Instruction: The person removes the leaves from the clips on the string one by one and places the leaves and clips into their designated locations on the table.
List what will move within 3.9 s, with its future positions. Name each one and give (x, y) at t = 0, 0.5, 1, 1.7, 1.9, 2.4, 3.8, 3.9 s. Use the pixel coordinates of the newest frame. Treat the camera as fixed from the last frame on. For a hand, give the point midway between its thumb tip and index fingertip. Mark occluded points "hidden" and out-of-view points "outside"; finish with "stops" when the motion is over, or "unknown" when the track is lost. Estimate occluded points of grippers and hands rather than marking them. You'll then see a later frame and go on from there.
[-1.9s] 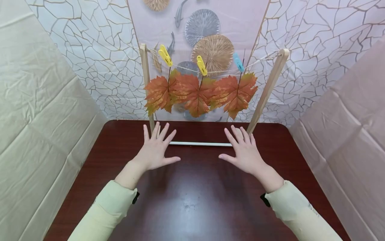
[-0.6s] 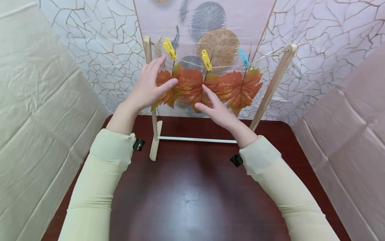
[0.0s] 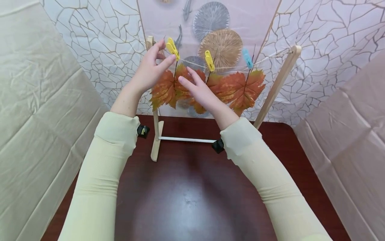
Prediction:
yellow clothespin: (173, 48) (173, 48) (172, 50) (171, 52) (171, 52) (172, 55) (161, 53) (159, 57)
orange maple leaf: (168, 88) (168, 88) (168, 88) (171, 97) (173, 97) (167, 97) (172, 112) (174, 114)
left hand: (174, 47) (177, 42) (176, 43) (175, 44) (174, 44) (174, 47) (161, 45) (160, 49)
right hand: (188, 72) (187, 68) (178, 71) (177, 75) (177, 75) (177, 76) (182, 91) (185, 93)

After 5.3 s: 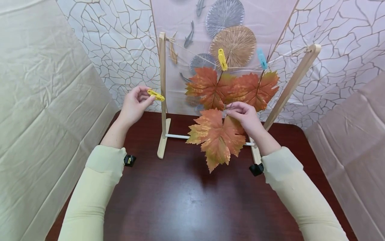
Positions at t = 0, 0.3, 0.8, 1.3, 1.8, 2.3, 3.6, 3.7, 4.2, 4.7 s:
yellow clothespin: (156, 95) (152, 106) (150, 127) (148, 144) (147, 152) (148, 156) (146, 160) stops
orange maple leaf: (217, 137) (225, 135) (247, 150) (263, 168) (266, 174) (265, 174) (258, 177) stops
left hand: (158, 95) (154, 108) (151, 128) (150, 144) (149, 153) (150, 157) (148, 152) (148, 149) (151, 134) (161, 118)
right hand: (230, 110) (246, 115) (269, 132) (283, 152) (283, 158) (282, 159) (287, 153) (286, 150) (284, 137) (279, 129)

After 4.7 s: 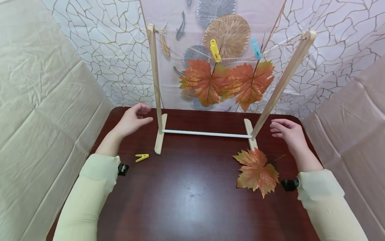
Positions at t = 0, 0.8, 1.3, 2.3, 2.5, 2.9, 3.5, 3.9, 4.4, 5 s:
orange maple leaf: (205, 82) (205, 82) (205, 82) (205, 82) (205, 82) (205, 82) (203, 85) (207, 88) (207, 91) (206, 93)
left hand: (156, 114) (173, 93) (184, 75) (208, 50) (213, 46) (221, 42) (222, 53) (219, 51) (218, 53) (211, 43)
right hand: (275, 121) (262, 104) (251, 92) (232, 69) (227, 65) (219, 65) (215, 68) (216, 70) (216, 71) (216, 75)

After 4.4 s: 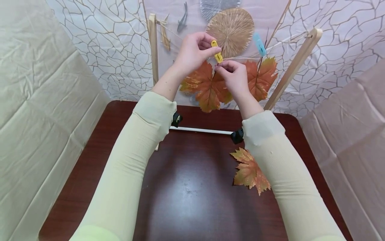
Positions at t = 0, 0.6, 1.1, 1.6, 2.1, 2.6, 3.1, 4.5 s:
yellow clothespin: (217, 52) (212, 42) (204, 52) (194, 66) (185, 75) (179, 82) (172, 95) (144, 129)
orange maple leaf: (208, 88) (207, 90) (204, 99) (202, 108) (209, 117) (222, 123) (235, 129) (255, 147)
left hand: (221, 49) (215, 37) (207, 48) (197, 65) (188, 74) (183, 81) (174, 96) (147, 128)
right hand: (218, 67) (218, 71) (217, 78) (219, 88) (225, 93) (235, 98) (251, 104) (277, 125)

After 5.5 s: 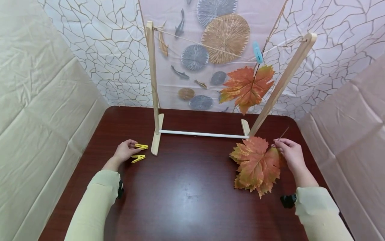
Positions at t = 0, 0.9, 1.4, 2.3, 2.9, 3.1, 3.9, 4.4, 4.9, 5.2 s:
orange maple leaf: (256, 161) (256, 172) stops
left hand: (144, 147) (142, 150) (139, 137) (150, 113) (163, 96) (174, 89) (213, 69) (230, 60) (246, 47) (253, 45)
right hand: (278, 140) (278, 156) (282, 157) (283, 144) (279, 127) (278, 118) (272, 91) (272, 76) (266, 65) (259, 69)

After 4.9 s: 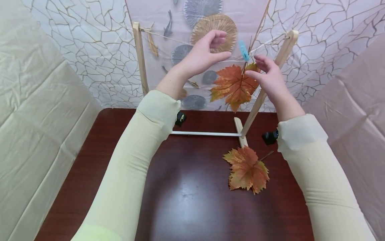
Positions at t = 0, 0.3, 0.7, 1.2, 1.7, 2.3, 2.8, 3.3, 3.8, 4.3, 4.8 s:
blue clothespin: (244, 51) (244, 51) (246, 52) (247, 53) (247, 50) (237, 44) (225, 50) (218, 65) (202, 81) (187, 93) (174, 110)
orange maple leaf: (236, 86) (236, 86) (235, 94) (235, 92) (235, 92) (235, 93) (236, 99) (238, 105) (243, 109) (248, 114) (252, 117)
left hand: (232, 46) (238, 44) (249, 46) (252, 47) (250, 44) (240, 40) (227, 46) (220, 62) (206, 78) (191, 91) (176, 109)
right hand: (253, 63) (246, 67) (247, 71) (247, 70) (246, 70) (246, 72) (247, 78) (250, 82) (258, 86) (263, 91) (267, 96)

